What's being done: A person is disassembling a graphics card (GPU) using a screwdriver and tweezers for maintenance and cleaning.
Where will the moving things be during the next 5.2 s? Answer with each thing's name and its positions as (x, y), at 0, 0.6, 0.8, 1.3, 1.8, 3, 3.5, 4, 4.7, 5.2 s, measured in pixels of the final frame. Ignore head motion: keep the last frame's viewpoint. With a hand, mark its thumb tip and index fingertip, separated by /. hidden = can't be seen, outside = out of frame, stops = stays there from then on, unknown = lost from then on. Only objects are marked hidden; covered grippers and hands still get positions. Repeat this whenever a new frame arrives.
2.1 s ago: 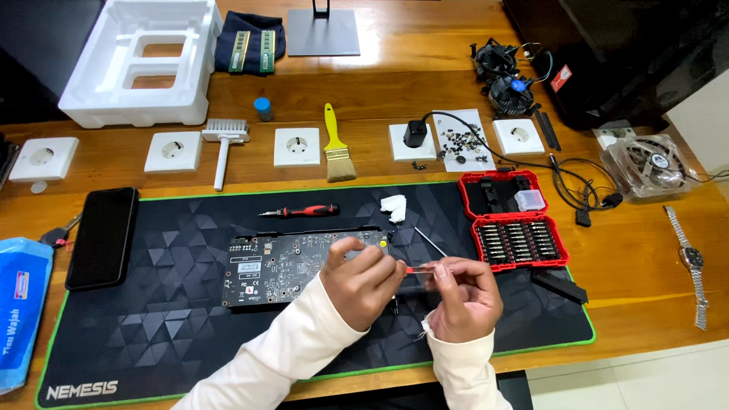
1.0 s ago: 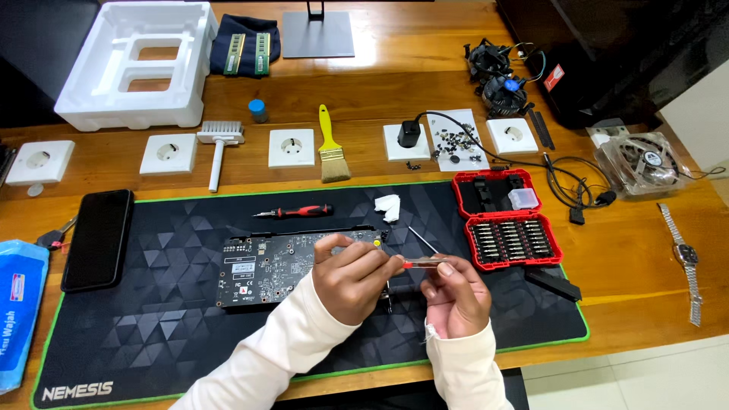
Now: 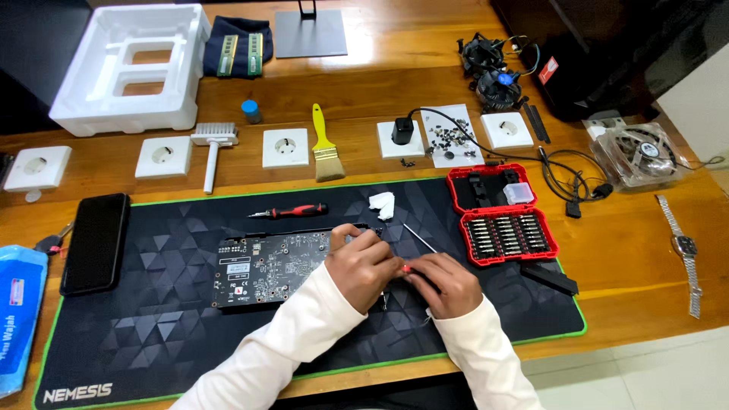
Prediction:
red magnifier tweezers: (407, 269) (381, 266) (382, 270) (390, 270) (407, 275) (404, 275) (387, 277) (387, 277) (383, 289) (381, 306)
left hand: (408, 260)/(396, 264) (329, 249)/(331, 231) (331, 250)/(336, 233) (385, 273)/(383, 259) (402, 267)/(397, 269) (401, 267)/(392, 270) (317, 222)/(319, 214) (315, 229)/(319, 222) (329, 251)/(329, 229) (329, 249)/(329, 229)
right hand: (407, 273)/(404, 262) (401, 274)/(398, 268) (402, 277)/(399, 270) (401, 277)/(398, 268) (413, 280)/(404, 269) (411, 279)/(404, 267) (410, 279)/(401, 267) (403, 286)/(397, 273) (400, 300)/(392, 285) (386, 324)/(388, 301)

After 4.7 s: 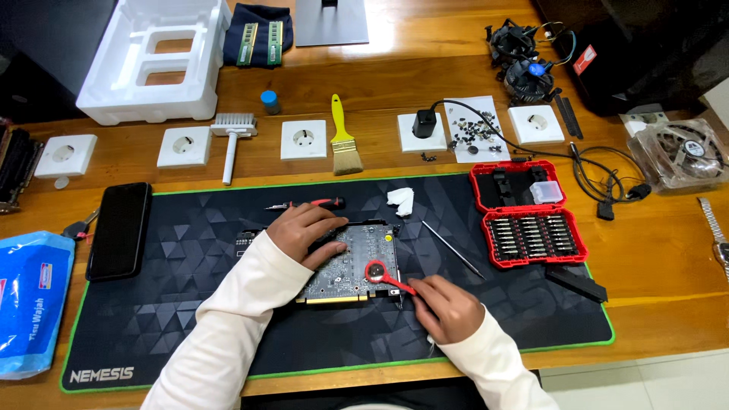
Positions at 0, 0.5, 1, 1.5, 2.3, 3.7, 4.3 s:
red magnifier tweezers: (399, 285) (397, 303) (399, 300) (387, 295) stops
left hand: (345, 245)/(345, 222) (345, 243)/(346, 222) (345, 242)/(345, 221) (344, 242)/(345, 221) (364, 280)/(361, 242) (373, 276)/(379, 259) (373, 276)/(380, 251)
right hand: (416, 297)/(409, 282) (401, 321)/(404, 297) (398, 322)/(401, 311) (392, 318)/(402, 321) (390, 318)/(399, 321) (384, 318)/(393, 324) (382, 321)/(392, 325)

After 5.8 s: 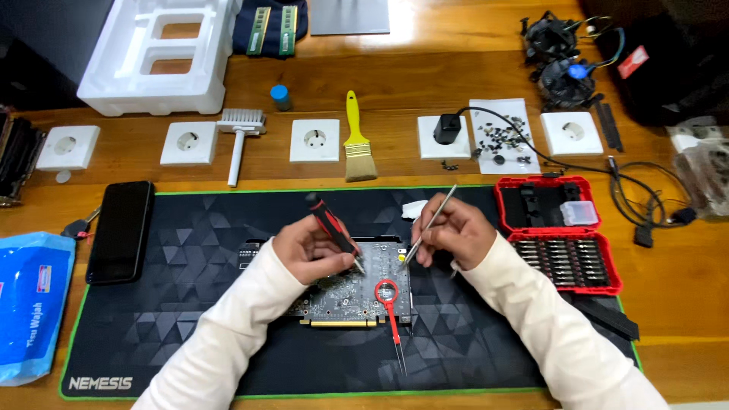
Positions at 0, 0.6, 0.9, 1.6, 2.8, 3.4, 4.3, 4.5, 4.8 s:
red and black screwdriver: (336, 231) (345, 240) (346, 241) (350, 242) (348, 244) (348, 244) (341, 234) (330, 223) (328, 223)
thin silver metal pick tool: (428, 227) (423, 237) (422, 238) (418, 242) (418, 242) (418, 241) (432, 224) (453, 237) (403, 364)
left hand: (350, 265)/(347, 236) (364, 271)/(356, 251) (362, 271)/(356, 253) (365, 276)/(360, 255) (367, 275)/(363, 256) (366, 274)/(362, 256) (362, 268)/(356, 248) (350, 245)/(345, 226) (353, 244)/(345, 226)
right hand: (423, 237)/(425, 226) (417, 251)/(419, 242) (415, 251)/(417, 242) (409, 257)/(412, 249) (408, 257)/(411, 249) (408, 255)/(411, 249) (423, 237)/(421, 234) (455, 242)/(445, 263) (398, 372)/(421, 372)

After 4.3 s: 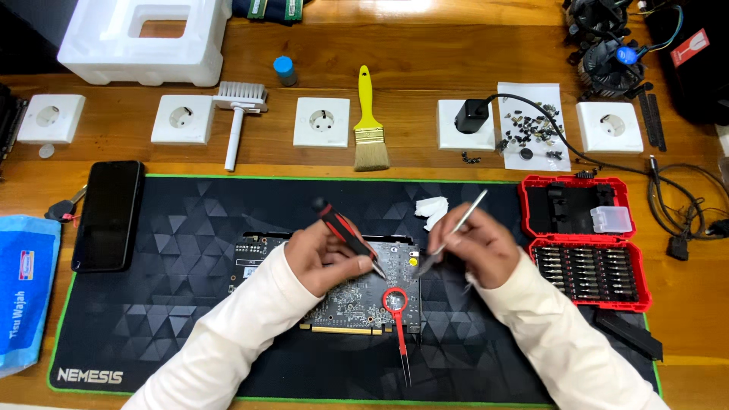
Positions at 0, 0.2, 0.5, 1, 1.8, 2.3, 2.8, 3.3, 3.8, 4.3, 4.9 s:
red magnifier tweezers: (400, 333) (400, 333) (403, 331) (408, 335) (432, 257) (428, 282) (430, 280) (426, 285) (426, 287) (424, 298) (422, 301)
red and black screwdriver: (349, 236) (337, 224) (336, 222) (312, 210) (308, 211) (311, 215) stops
thin silver metal pick tool: (453, 232) (480, 252) (407, 369) (425, 329) (456, 261) (454, 282) (455, 278) (454, 280) (453, 285) (449, 297) (440, 307)
left hand: (370, 272)/(364, 248) (358, 247)/(352, 224) (361, 245)/(353, 223) (334, 226)/(326, 216) (331, 226)/(327, 210) (329, 228)/(325, 216) stops
right hand: (440, 244)/(437, 238) (479, 256)/(465, 277) (401, 377)/(426, 377) (440, 368)/(437, 366) (460, 258)/(454, 253) (453, 281)/(451, 274) (451, 289)/(451, 274) (446, 295)/(446, 287) (439, 301)/(440, 292) (436, 319)/(442, 312) (429, 327)/(443, 324)

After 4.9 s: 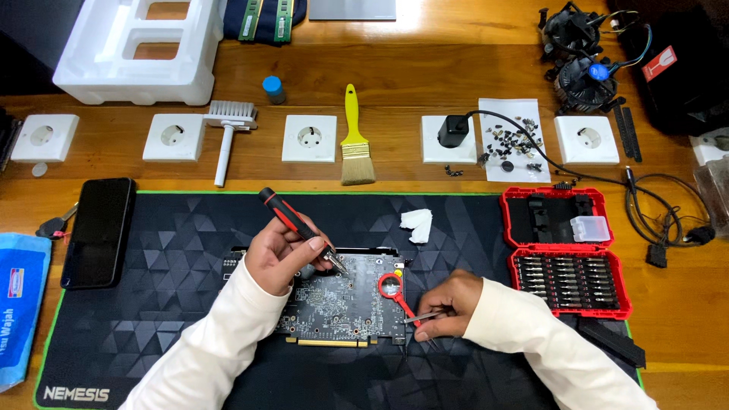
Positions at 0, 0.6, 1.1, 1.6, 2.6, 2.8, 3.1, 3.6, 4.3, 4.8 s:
red magnifier tweezers: (408, 311) (417, 294) (411, 262) (412, 282) (388, 330) (383, 324) (395, 318) (367, 308) (388, 312) (346, 311)
red and black screwdriver: (302, 229) (299, 227) (293, 221) (293, 221) (295, 223) (293, 228) (324, 259) (351, 297) (244, 213) (273, 239)
thin silver metal pick tool: (426, 317) (437, 296) (438, 298) (439, 299) (421, 363) (412, 361) (419, 360) (394, 344) hidden hidden
left hand: (318, 242)/(315, 234) (316, 239)/(315, 233) (311, 230)/(305, 218) (312, 231)/(308, 225) (313, 236)/(310, 229) (311, 239)/(309, 239) (337, 277)/(338, 279) (364, 317)/(363, 310) (264, 221)/(271, 225) (305, 262)/(302, 255)
right hand: (415, 337)/(430, 334) (423, 322)/(431, 316) (434, 253)/(427, 253) (440, 291)/(432, 273) (379, 371)/(392, 366) (370, 362)/(383, 356) (372, 356)/(386, 351) (350, 349)/(366, 347) (407, 345)/(406, 326) (356, 283)/(346, 284)

